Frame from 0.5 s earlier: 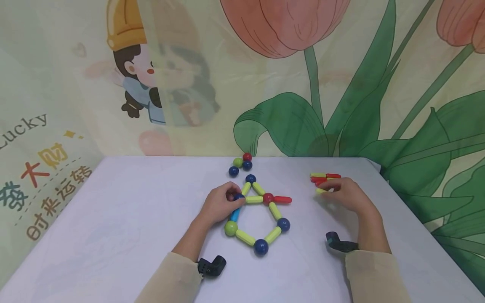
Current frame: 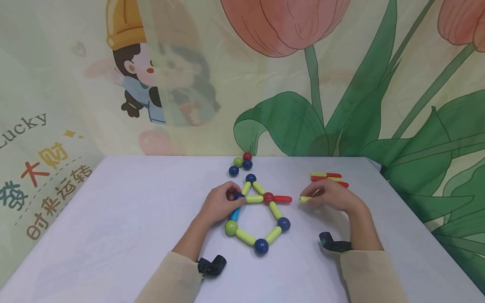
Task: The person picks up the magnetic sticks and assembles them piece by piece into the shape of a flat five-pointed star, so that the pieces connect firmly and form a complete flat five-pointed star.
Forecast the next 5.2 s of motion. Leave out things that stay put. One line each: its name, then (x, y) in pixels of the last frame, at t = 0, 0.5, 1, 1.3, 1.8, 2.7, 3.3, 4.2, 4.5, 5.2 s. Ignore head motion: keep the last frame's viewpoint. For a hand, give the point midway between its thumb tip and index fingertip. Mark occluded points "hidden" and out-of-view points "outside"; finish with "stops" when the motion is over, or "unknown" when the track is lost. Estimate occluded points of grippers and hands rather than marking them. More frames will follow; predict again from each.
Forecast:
lime green magnetic stick: (307, 199) (296, 215) (295, 214) (292, 212) stops
dark blue magnetic ball: (247, 165) (247, 165) (247, 165) (247, 165) (247, 165) (247, 165) (254, 166) (274, 160) (291, 171) (302, 196)
right hand: (302, 201) (291, 218) (292, 214) (292, 205) (287, 187) (249, 161) (249, 165) (272, 159) (289, 168) (299, 196)

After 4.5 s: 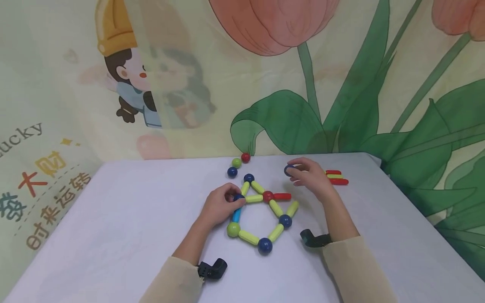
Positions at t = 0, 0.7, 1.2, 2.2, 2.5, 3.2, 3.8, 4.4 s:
dark blue magnetic ball: (289, 170) (301, 195) (298, 197) (296, 198) (296, 197) (297, 199) stops
right hand: (287, 167) (299, 195) (297, 198) (291, 200) (291, 199) (286, 204) (288, 198) (290, 199)

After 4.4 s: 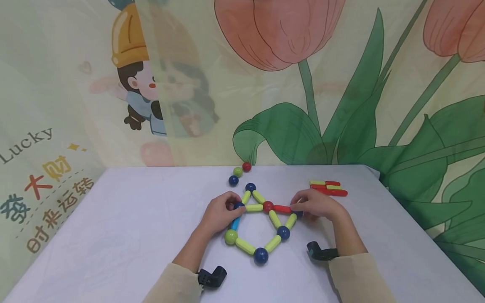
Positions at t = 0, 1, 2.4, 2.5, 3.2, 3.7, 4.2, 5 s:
red magnetic stick: (282, 209) (266, 203) (248, 198) stops
lime green magnetic stick: (291, 221) (280, 208) (261, 198) stops
dark blue magnetic ball: (299, 211) (277, 196) (253, 188) stops
red magnetic stick: (324, 192) (324, 192) (320, 192) (320, 192) (303, 198) (286, 204) (283, 208) (282, 208)
red magnetic stick: (339, 193) (339, 193) (339, 193) (339, 193) (339, 193) (339, 193) (339, 193) (320, 201)
left hand: (241, 206) (233, 200) (244, 210) stops
right hand: (290, 209) (278, 198) (311, 192) (317, 194) (310, 181) (283, 207) (283, 207) (318, 205)

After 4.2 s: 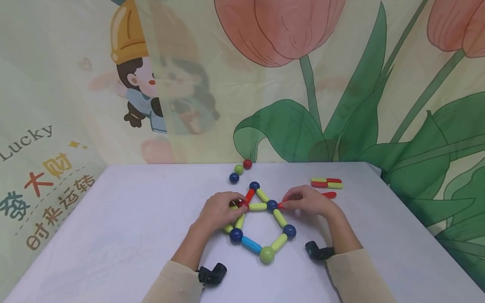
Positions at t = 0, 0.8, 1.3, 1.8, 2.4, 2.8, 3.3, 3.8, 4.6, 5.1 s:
red magnetic stick: (329, 195) (321, 198) (305, 216) (298, 223) (296, 220) stops
red magnetic ball: (247, 164) (247, 164) (247, 164) (247, 164) (247, 164) (247, 164) (247, 164) (247, 164) (257, 168) (264, 156)
right hand: (284, 204) (319, 202) (303, 217) (297, 223) (295, 212) (291, 193) (262, 170) (251, 164) (255, 167) (263, 155)

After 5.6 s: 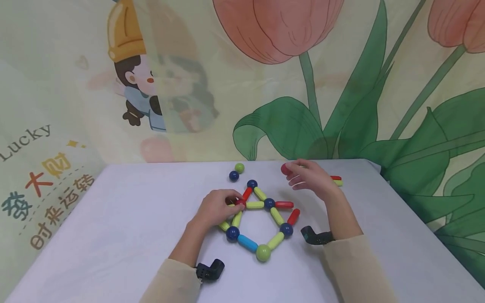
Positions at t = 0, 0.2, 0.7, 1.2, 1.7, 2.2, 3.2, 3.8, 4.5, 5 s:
red magnetic stick: (247, 194) (247, 194) (247, 194) (247, 194) (247, 194) (247, 194) hidden hidden (227, 221) (229, 223)
lime green magnetic stick: (260, 194) (260, 194) (260, 194) (260, 194) (260, 194) (260, 194) (241, 200) (238, 202) (230, 202) (233, 201)
dark blue magnetic ball: (252, 184) (252, 184) (252, 184) (252, 184) (252, 184) (252, 184) (228, 195) hidden hidden hidden
red magnetic stick: (284, 205) (284, 205) (284, 205) (284, 205) (284, 205) (284, 205) (263, 194) (256, 192) (246, 190) (247, 190)
red magnetic stick: (293, 217) (293, 217) (293, 217) (293, 217) (293, 217) (293, 217) (278, 198) (271, 193) (260, 190) (260, 190)
red magnetic ball: (286, 168) (296, 175) (305, 201) (300, 205) (298, 205) (298, 205) (274, 187) (264, 183) (251, 180) (251, 181)
left hand: (242, 205) (242, 205) (242, 205) (242, 205) (242, 205) (242, 206) (236, 214) (241, 206) (235, 203) (242, 201)
right hand: (285, 168) (293, 174) (302, 201) (298, 206) (297, 205) (297, 204) (285, 191) (279, 202) (320, 182) (313, 188)

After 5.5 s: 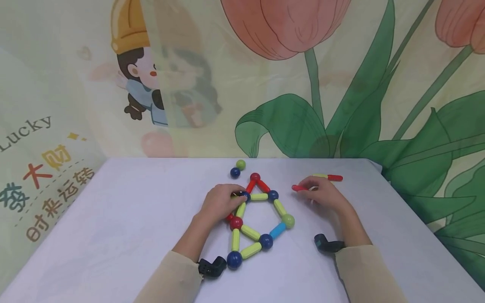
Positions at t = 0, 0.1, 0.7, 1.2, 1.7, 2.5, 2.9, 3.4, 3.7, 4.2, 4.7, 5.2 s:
red magnetic stick: (299, 188) (294, 192) (287, 193) (287, 195) (288, 197) (288, 197) (288, 197) (288, 197) (288, 197) (288, 197) (288, 197) hidden
lime green magnetic stick: (334, 183) (334, 183) (334, 183) (334, 183) (328, 187) (319, 194) (307, 210) (298, 213) (296, 213) (295, 213) (295, 213) hidden
right hand: (298, 190) (294, 195) (285, 197) (287, 196) (321, 189) (319, 198) (304, 212) (295, 214) (297, 208) (292, 181) (264, 161) (246, 163)

